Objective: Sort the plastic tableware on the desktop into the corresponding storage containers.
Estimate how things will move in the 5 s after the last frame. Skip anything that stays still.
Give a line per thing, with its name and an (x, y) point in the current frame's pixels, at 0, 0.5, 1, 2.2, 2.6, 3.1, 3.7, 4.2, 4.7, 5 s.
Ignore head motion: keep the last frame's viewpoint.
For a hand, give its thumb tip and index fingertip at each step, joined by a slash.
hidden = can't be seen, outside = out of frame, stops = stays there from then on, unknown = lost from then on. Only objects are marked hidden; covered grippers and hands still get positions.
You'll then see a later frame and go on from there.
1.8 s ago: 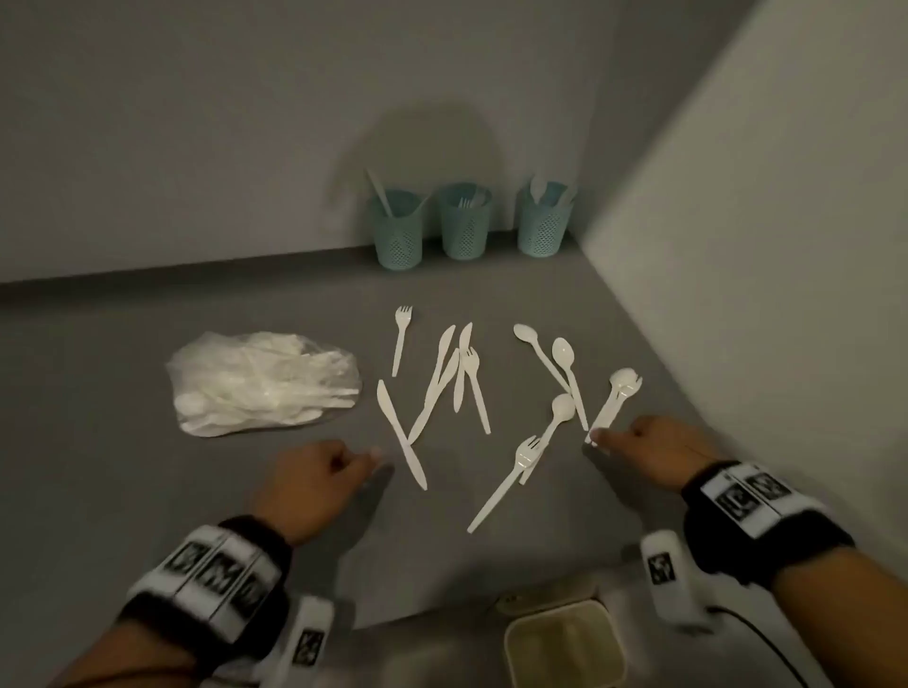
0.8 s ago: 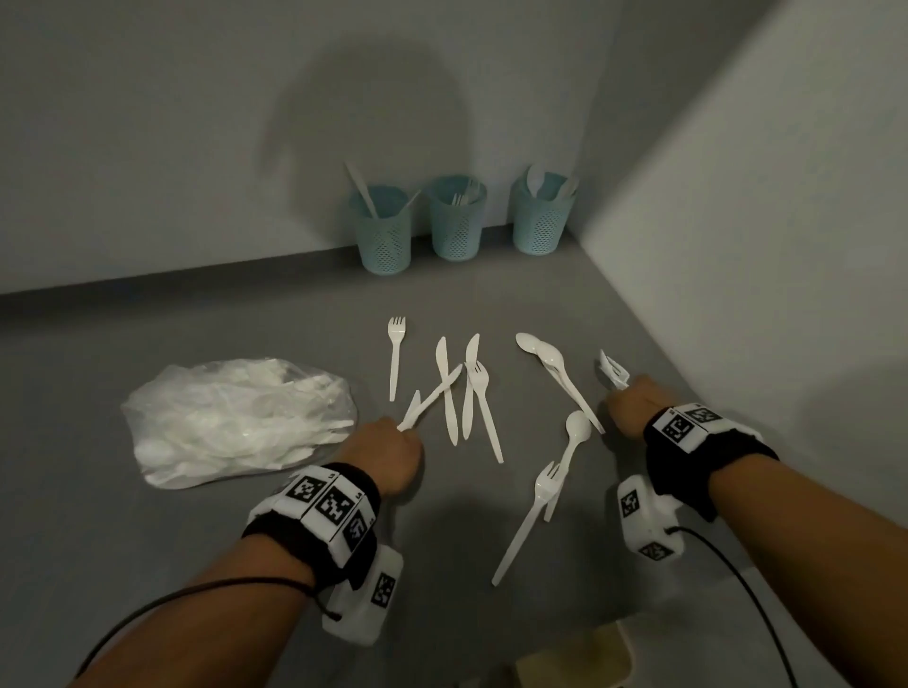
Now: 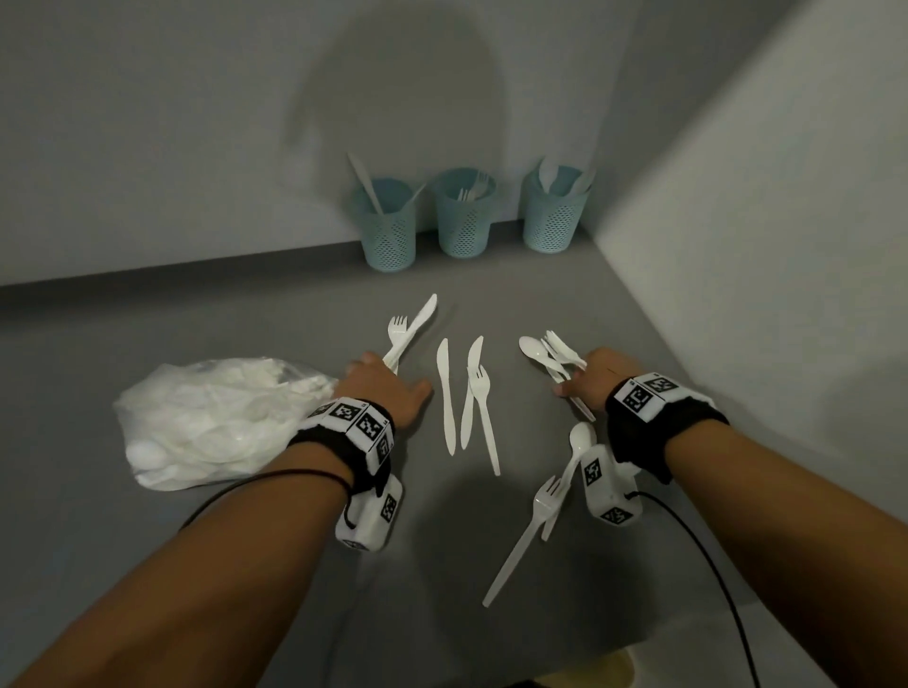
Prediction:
white plastic knife: (411, 331) (421, 325) (433, 343) (424, 284) (409, 140) (402, 153) (413, 174) (390, 191) (385, 205) (369, 109)
white plastic fork: (396, 340) (396, 335) (430, 359) (432, 295) (423, 193) (411, 213) (420, 237) (405, 234) (402, 243) (333, 227)
white plastic fork: (487, 420) (487, 420) (487, 420) (434, 336) (445, 247) (432, 256) (437, 275) (417, 281) (411, 286) (346, 261)
white plastic fork: (524, 539) (524, 539) (524, 539) (548, 393) (508, 312) (505, 288) (458, 184) (449, 168) (402, 145) hidden
white plastic fork: (562, 350) hidden hidden (563, 360) (533, 261) (523, 246) hidden hidden hidden hidden
white plastic spoon: (569, 352) (564, 334) (586, 419) (581, 380) (557, 292) (546, 281) (516, 157) (494, 127) (429, 105) outside
white plastic spoon: (570, 471) (570, 471) (570, 471) (518, 354) (481, 254) (457, 272) (457, 294) (437, 300) (427, 301) (364, 277)
left hand: (426, 377)/(375, 371) (391, 372)/(384, 377) (434, 381)/(416, 411) (435, 360)/(437, 371) (485, 258)/(494, 274) (457, 270)/(471, 294) (459, 292)/(464, 318) (436, 303)/(437, 329) (425, 307)/(426, 329) (364, 278)/(368, 299)
right hand: (552, 391)/(577, 389) (569, 365)/(583, 363) (535, 454)/(578, 465) (535, 400)/(559, 411) (493, 315)/(514, 319) (488, 292)/(480, 305) (441, 188)/(442, 190) (425, 175)/(428, 182) (391, 159)/(411, 168) (381, 16)/(396, 44)

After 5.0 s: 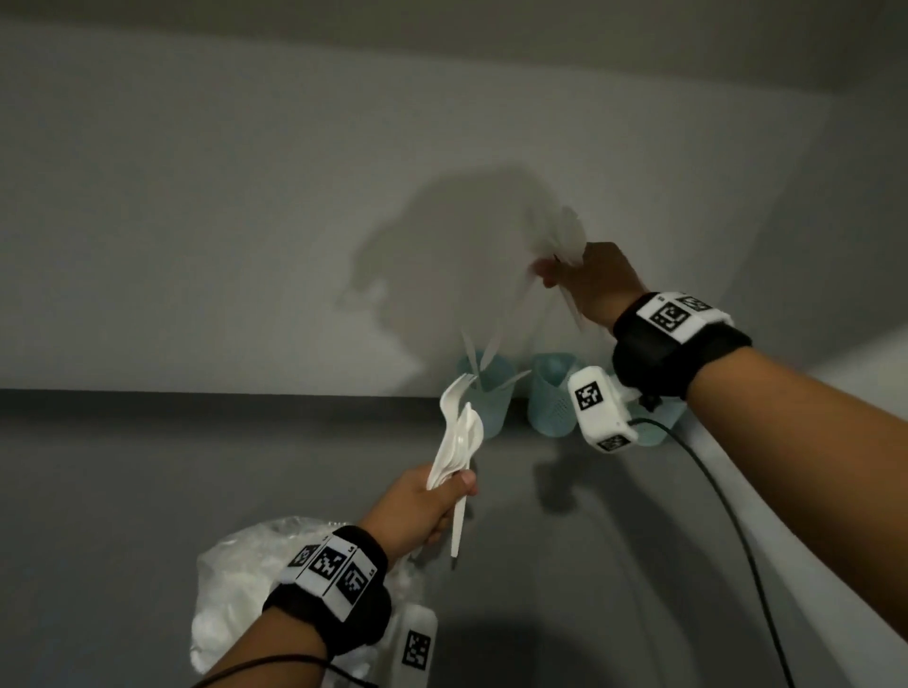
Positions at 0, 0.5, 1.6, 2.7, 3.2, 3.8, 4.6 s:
white plastic knife: (506, 323) (470, 359) hidden hidden hidden hidden hidden
white plastic fork: (450, 416) (407, 393) (494, 398) (504, 350) (508, 358) (499, 361) (515, 365)
white plastic fork: (457, 451) (417, 424) (515, 448) (517, 391) (518, 397) (510, 398) (522, 417)
white plastic spoon: (569, 248) hidden (624, 446) hidden hidden hidden (598, 391)
white plastic spoon: (467, 465) (432, 434) hidden hidden hidden hidden hidden
left hand: (471, 473)/(472, 496) (434, 434)/(444, 456) (548, 458)/(562, 464) (533, 398)/(550, 408) (537, 400)/(553, 410) (531, 404)/(549, 416) (560, 427)/(579, 434)
right hand: (535, 260)/(544, 282) (483, 342)/(492, 357) (559, 443)/(558, 447) (689, 325)/(689, 345) (682, 316)/(684, 335) (553, 365)/(565, 370) (531, 417)/(542, 432)

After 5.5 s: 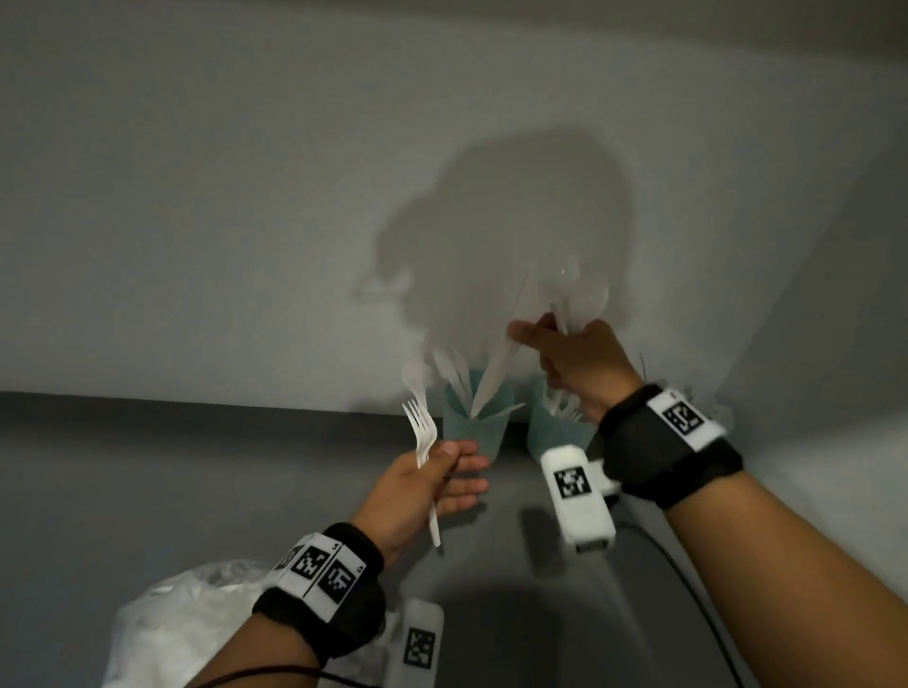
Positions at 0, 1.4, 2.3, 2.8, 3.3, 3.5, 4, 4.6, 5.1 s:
white plastic fork: (417, 390) (560, 410) (587, 323) hidden hidden hidden hidden hidden hidden
white plastic fork: (426, 454) (568, 468) (581, 339) hidden hidden hidden hidden hidden hidden
white plastic fork: hidden hidden hidden hidden hidden hidden (677, 414) (643, 468) (597, 417)
white plastic spoon: (586, 309) (651, 445) (813, 459) (825, 460) (763, 458) (717, 446) hidden hidden (610, 477)
left hand: (454, 444)/(480, 449) (580, 521)/(606, 495) (607, 342)/(589, 352) (611, 391)/(562, 379) (620, 353)/(585, 341) (726, 351)/(696, 357) (702, 466)/(699, 390) (667, 469)/(678, 456) (604, 410)/(591, 376)
right hand: (513, 327)/(552, 343) (563, 468)/(567, 472) (727, 435)/(711, 456) (720, 455)/(702, 451) (675, 445)/(721, 480) (649, 455)/(702, 482) (635, 461)/(630, 440) (630, 479)/(628, 462) (613, 497)/(627, 495)

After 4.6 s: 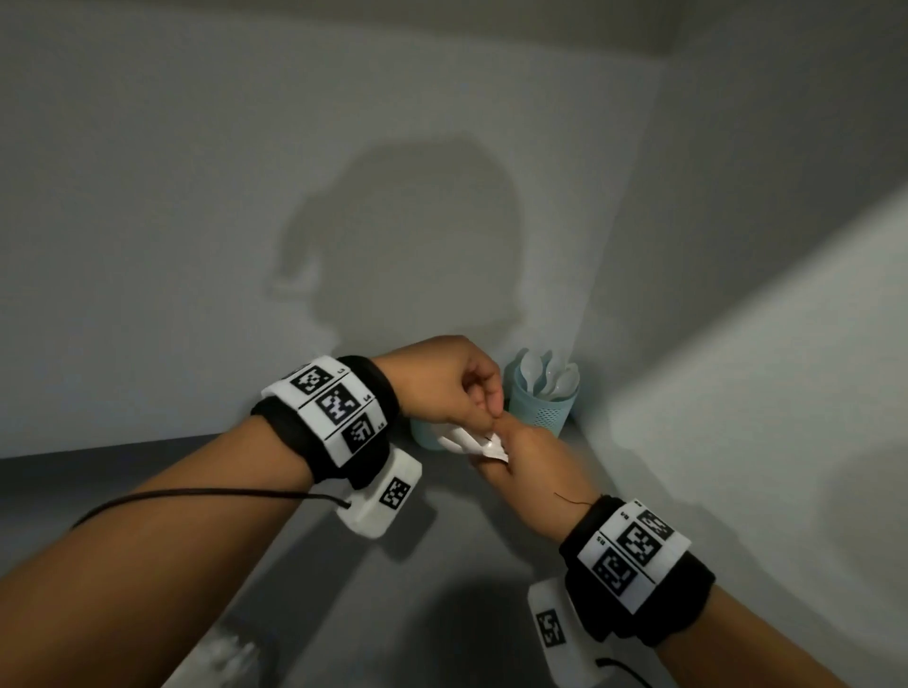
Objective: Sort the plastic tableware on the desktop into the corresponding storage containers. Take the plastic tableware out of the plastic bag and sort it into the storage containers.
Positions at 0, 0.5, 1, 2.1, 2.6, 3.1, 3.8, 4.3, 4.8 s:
white plastic fork: (480, 433) (436, 394) (426, 346) hidden hidden hidden hidden hidden hidden
white plastic spoon: hidden (458, 447) (497, 437) hidden hidden hidden hidden hidden hidden
left hand: (495, 429)/(503, 416) (438, 387)/(420, 357) (431, 349)/(423, 316) unknown
right hand: (472, 445)/(474, 430) (463, 465)/(472, 460) (466, 469)/(495, 478) unknown

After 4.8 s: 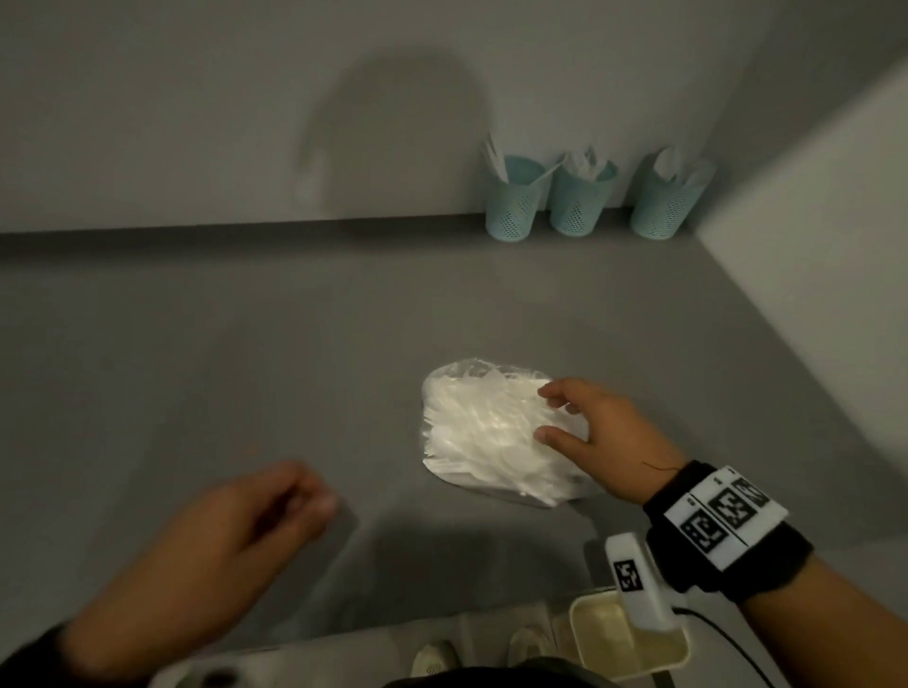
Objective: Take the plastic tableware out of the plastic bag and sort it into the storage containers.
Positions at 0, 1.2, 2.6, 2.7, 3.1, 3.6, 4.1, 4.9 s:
clear plastic bag of cutlery: hidden (523, 434) (506, 429) (505, 426) (509, 420) stops
bunch of white plastic spoons: hidden hidden (469, 372) (484, 359) (530, 226) (521, 174) (512, 201) (544, 178)

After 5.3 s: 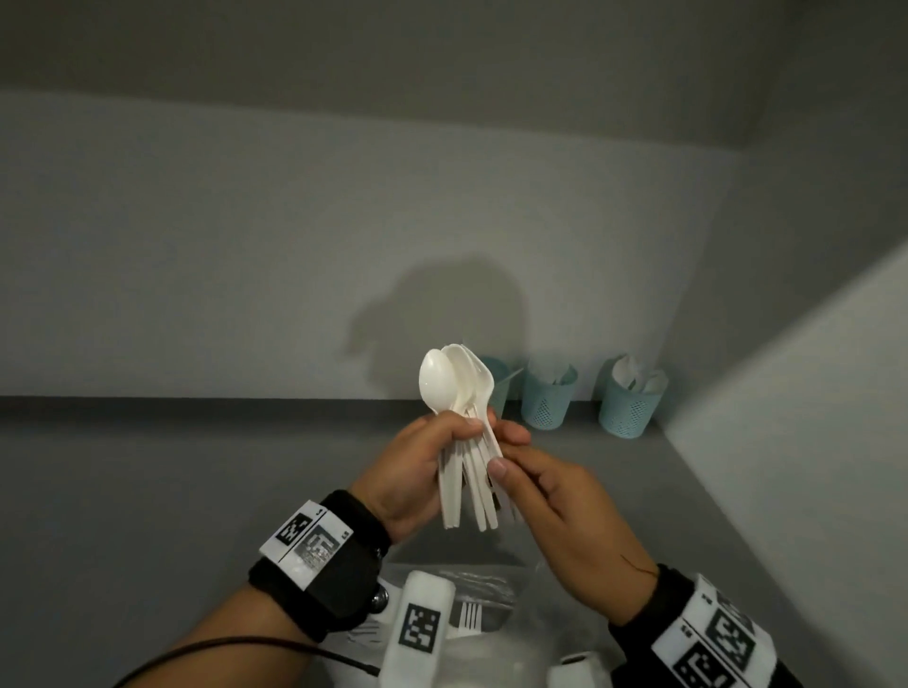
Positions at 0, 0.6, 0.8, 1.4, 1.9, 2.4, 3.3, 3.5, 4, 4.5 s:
bunch of white plastic spoons: (463, 418) (478, 419) (497, 404) (480, 372) (469, 366) hidden hidden hidden hidden (632, 372)
white plastic fork: (490, 433) (505, 413) (523, 403) (557, 349) (560, 363) hidden hidden hidden hidden hidden
left hand: (482, 426)/(507, 425) (508, 419)/(522, 428) (519, 412)/(536, 409) (497, 380)/(496, 381) (494, 360)/(490, 381) unknown
right hand: (490, 463)/(462, 450) (501, 405)/(504, 411) (521, 403)/(516, 405) (561, 346)/(566, 353) (558, 370)/(561, 380) unknown

